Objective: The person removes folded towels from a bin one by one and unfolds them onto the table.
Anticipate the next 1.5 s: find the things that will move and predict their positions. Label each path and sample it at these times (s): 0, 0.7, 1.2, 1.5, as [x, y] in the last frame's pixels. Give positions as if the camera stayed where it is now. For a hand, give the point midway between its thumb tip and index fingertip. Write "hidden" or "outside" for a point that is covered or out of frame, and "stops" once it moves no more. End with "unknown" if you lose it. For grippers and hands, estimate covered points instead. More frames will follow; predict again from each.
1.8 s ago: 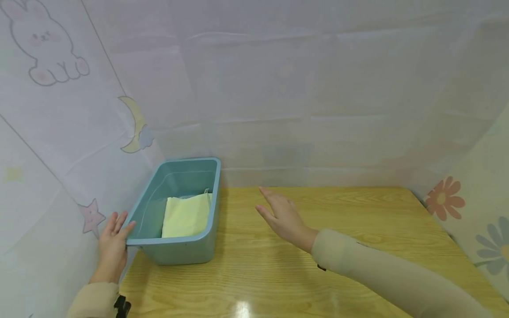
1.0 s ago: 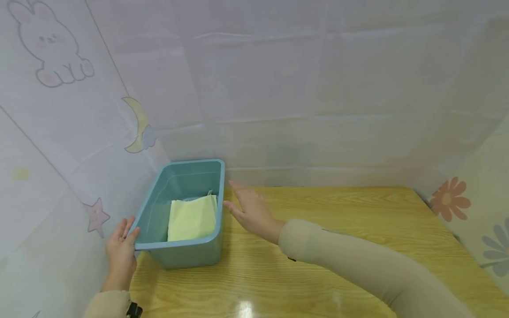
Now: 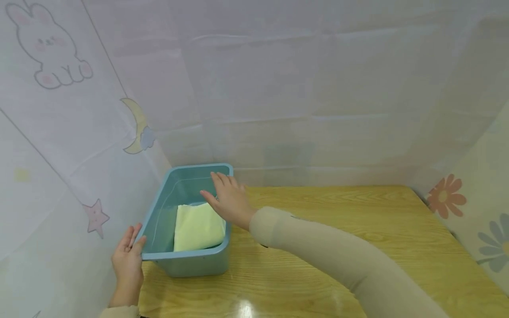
right hand: [210, 183] [194, 172] [185, 171] [182, 175]

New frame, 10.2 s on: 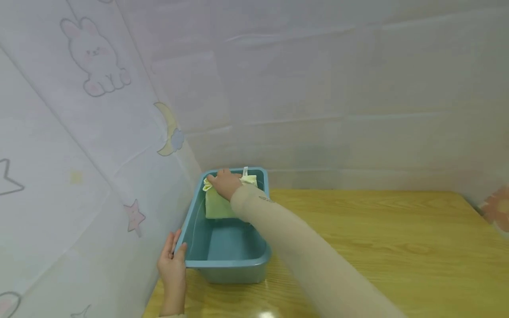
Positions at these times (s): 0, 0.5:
pale yellow towel: [230, 198] [232, 188]

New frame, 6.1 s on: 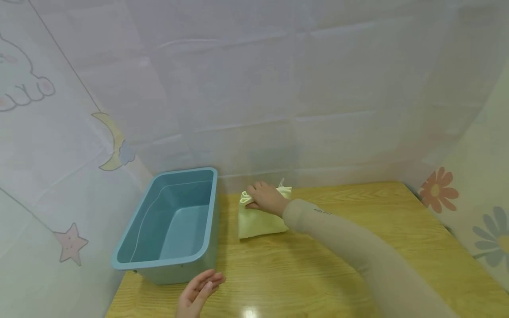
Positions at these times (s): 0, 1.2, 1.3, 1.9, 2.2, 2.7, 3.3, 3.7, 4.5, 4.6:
pale yellow towel: [265, 213] [294, 213] [300, 212] [305, 212] [293, 213] [276, 225] [259, 231] [259, 230] [261, 223] [261, 223]
left hand: [216, 275] [235, 264] [234, 264] [236, 261] [233, 262] [227, 264] [224, 267] [227, 263] [233, 246] [233, 246]
right hand: [254, 204] [296, 189] [303, 189] [303, 190] [287, 200] [262, 223] [240, 240] [248, 242] stops

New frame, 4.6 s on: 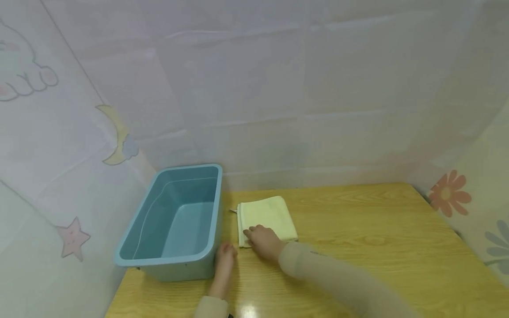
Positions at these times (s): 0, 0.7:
pale yellow towel: [266, 223] [276, 213]
right hand: [251, 238] [311, 187]

